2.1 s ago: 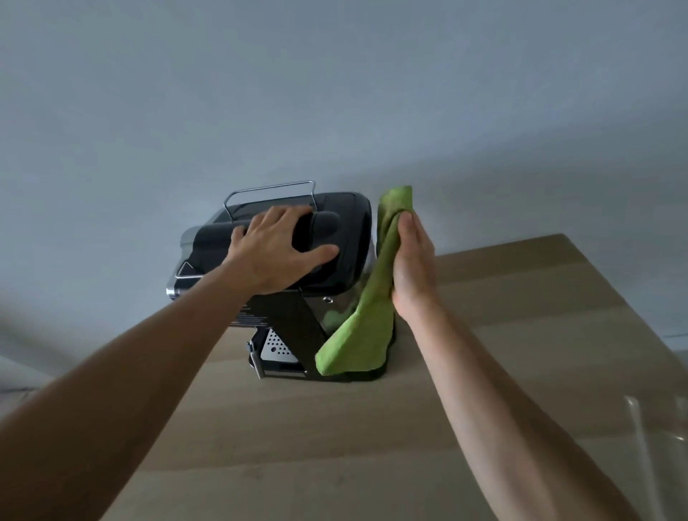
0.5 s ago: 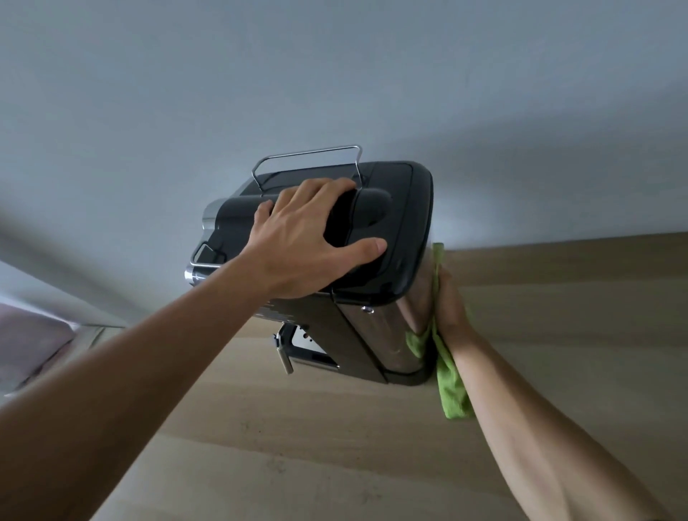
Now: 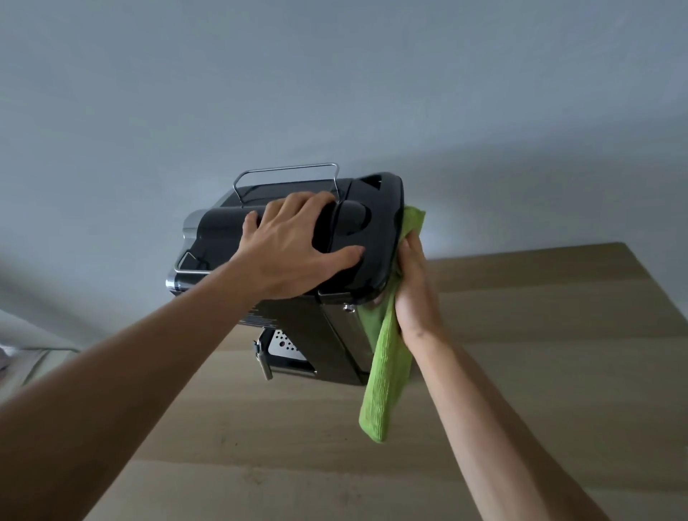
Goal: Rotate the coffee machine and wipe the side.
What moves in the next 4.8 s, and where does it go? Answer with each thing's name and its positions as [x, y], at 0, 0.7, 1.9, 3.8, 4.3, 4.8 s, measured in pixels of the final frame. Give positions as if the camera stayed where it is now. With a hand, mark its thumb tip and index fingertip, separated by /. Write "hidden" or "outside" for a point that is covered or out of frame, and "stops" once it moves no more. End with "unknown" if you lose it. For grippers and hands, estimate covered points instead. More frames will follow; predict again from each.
black espresso coffee machine: [306, 274] [304, 273] [289, 271] [289, 257] [298, 258] [308, 260]
green microfiber cloth: [389, 344] [400, 389] [301, 362] [276, 326] [283, 359] [344, 370]
left hand: [363, 246]/[338, 195] [365, 245]/[339, 196] [347, 283]/[355, 188] [338, 249]/[359, 179] [346, 241]/[360, 177] [391, 241]/[362, 178]
right hand: [399, 235]/[388, 211] [407, 281]/[384, 289] [405, 254]/[389, 233] [351, 282]/[399, 273] [373, 327]/[399, 327] [422, 311]/[402, 307]

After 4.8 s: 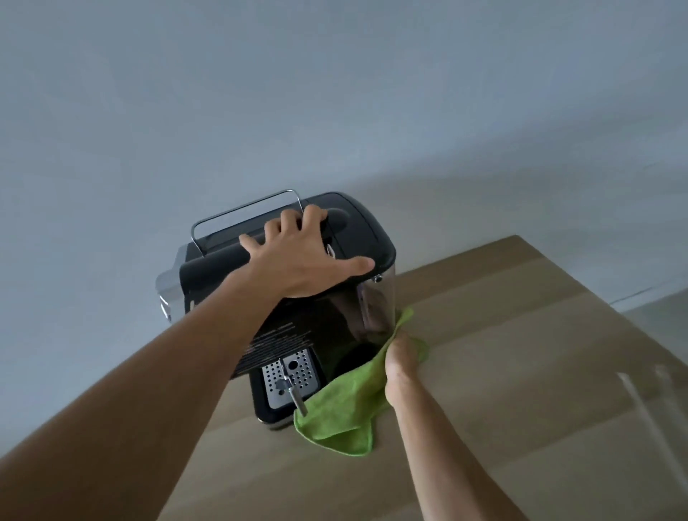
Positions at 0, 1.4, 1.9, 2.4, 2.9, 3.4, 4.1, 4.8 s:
black espresso coffee machine: [292, 299] [303, 295] [290, 312] [288, 310] [277, 314] [282, 325] [291, 322] [304, 321]
green microfiber cloth: [355, 400] [452, 375] outside [479, 478] stops
left hand: [374, 261]/[326, 212] [348, 260]/[324, 213] [344, 257]/[318, 212] [330, 227]/[306, 202] [244, 215]/[226, 205] [228, 286]/[199, 251] [264, 311]/[190, 266] [282, 309]/[202, 268]
right hand: [395, 327]/[375, 328] [398, 312]/[392, 317] [453, 436]/[439, 408] [358, 291]/[401, 254] [305, 259]/[389, 239] [340, 236]/[346, 230] [339, 255]/[329, 221] [351, 231]/[341, 197]

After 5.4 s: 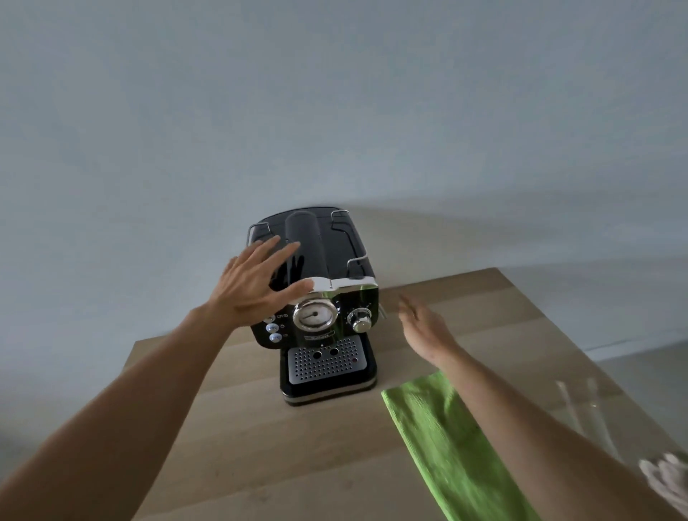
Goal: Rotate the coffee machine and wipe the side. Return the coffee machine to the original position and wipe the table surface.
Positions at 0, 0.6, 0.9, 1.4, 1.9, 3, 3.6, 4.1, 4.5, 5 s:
green microfiber cloth: [446, 451] [436, 449] [363, 417] [350, 398] [365, 390] [368, 395] [422, 448] [449, 471] [456, 486] [474, 479]
left hand: [311, 280]/[297, 238] [317, 284]/[299, 246] [319, 288]/[299, 247] [318, 287]/[299, 248] [318, 285]/[299, 248] [317, 286]/[299, 248] [318, 284]/[300, 249] [318, 286]/[299, 247] [354, 302]/[339, 272] [424, 410]/[412, 382]
right hand: [399, 303]/[400, 291] [417, 393]/[417, 397] [327, 382]/[325, 363] [304, 378]/[306, 356] [306, 367]/[309, 350] [308, 373]/[307, 352] [390, 417]/[388, 394] [401, 425]/[405, 396] [440, 417]/[439, 391] [455, 411]/[451, 386]

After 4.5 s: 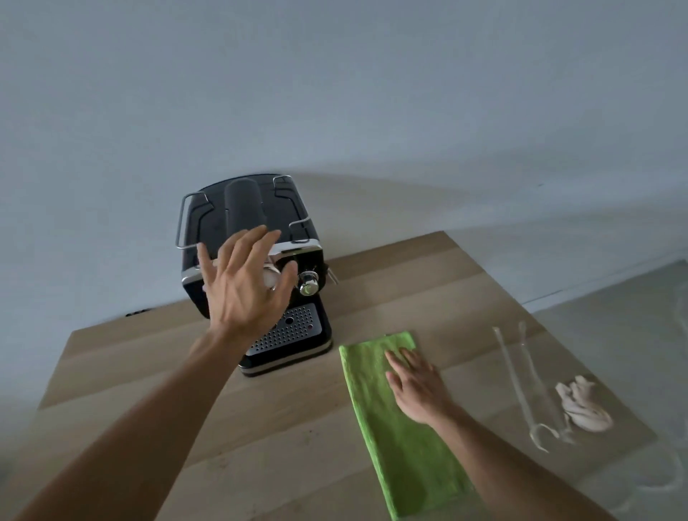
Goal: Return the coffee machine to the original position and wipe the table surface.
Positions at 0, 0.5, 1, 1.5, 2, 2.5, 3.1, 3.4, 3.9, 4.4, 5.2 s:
green microfiber cloth: [400, 424] [411, 424] [407, 425] [412, 418] [400, 395] [403, 389] [383, 389] [384, 388] [387, 391] [389, 391] [394, 396]
left hand: [293, 263]/[278, 235] [374, 364]/[363, 340] [342, 364]/[336, 345] [349, 347]/[358, 336] [340, 364]/[346, 353] [323, 369]/[319, 377] [330, 441]/[328, 415] [315, 444]/[320, 428] [333, 412]/[328, 414] [333, 411]/[327, 409] [320, 385]/[316, 365]
right hand: [387, 368]/[388, 346] [403, 363]/[400, 341] [396, 355]/[393, 340] [362, 409]/[391, 401] [454, 396]/[448, 392] [445, 339]/[446, 339] [443, 399]/[432, 376] [464, 403]/[455, 393] [468, 414]/[461, 400] [461, 395]/[450, 385] [377, 426]/[378, 405]

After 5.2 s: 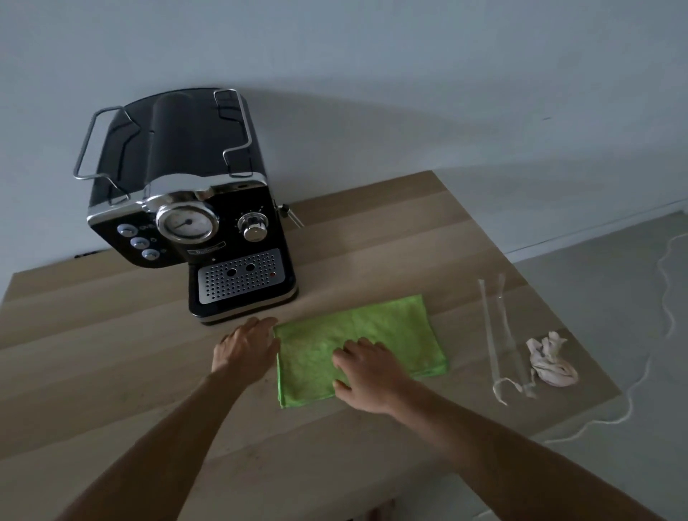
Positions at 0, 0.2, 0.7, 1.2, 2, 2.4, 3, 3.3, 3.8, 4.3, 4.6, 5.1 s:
green microfiber cloth: [357, 348] [359, 348] [356, 338] [386, 337] [379, 342] [345, 335] [376, 325] [425, 259] [434, 224] [440, 199] [420, 192] [423, 191]
left hand: [280, 336]/[277, 315] [282, 333]/[278, 322] [288, 316]/[293, 308] [404, 290]/[405, 289] [386, 292]/[384, 292] [311, 309]/[307, 309] [365, 273]/[363, 284] [426, 219]/[427, 226] [408, 200]/[410, 203] [373, 220]/[362, 213] stops
right hand: [335, 379]/[339, 357] [285, 401]/[296, 373] [295, 376]/[305, 376] [426, 348]/[433, 363] [422, 345]/[430, 350] [383, 312]/[384, 315] [416, 288]/[417, 277] [438, 228]/[418, 230] [435, 220]/[440, 207] [408, 201]/[417, 181] [398, 195]/[395, 182] [397, 192]/[399, 175]

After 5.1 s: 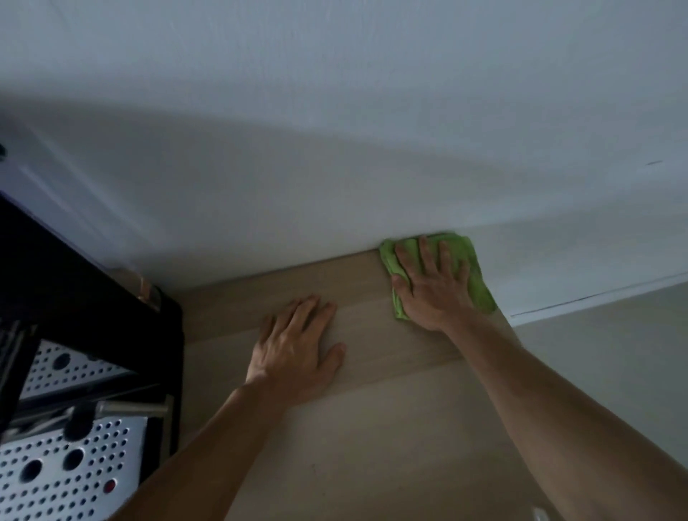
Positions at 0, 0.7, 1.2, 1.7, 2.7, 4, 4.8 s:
green microfiber cloth: [435, 277] [379, 333] [449, 275] [451, 316] [360, 428] [384, 459] [409, 397]
left hand: [343, 345]/[330, 307] [319, 369]/[306, 327] [310, 383]/[304, 328] [312, 382]/[306, 330] [290, 397]/[291, 351] [261, 410]/[269, 397] [199, 455]/[195, 388]
right hand: [393, 274]/[399, 242] [350, 341]/[342, 303] [418, 267]/[429, 244] [419, 315]/[411, 285] [337, 431]/[320, 393] [351, 470]/[349, 420] [406, 391]/[390, 350]

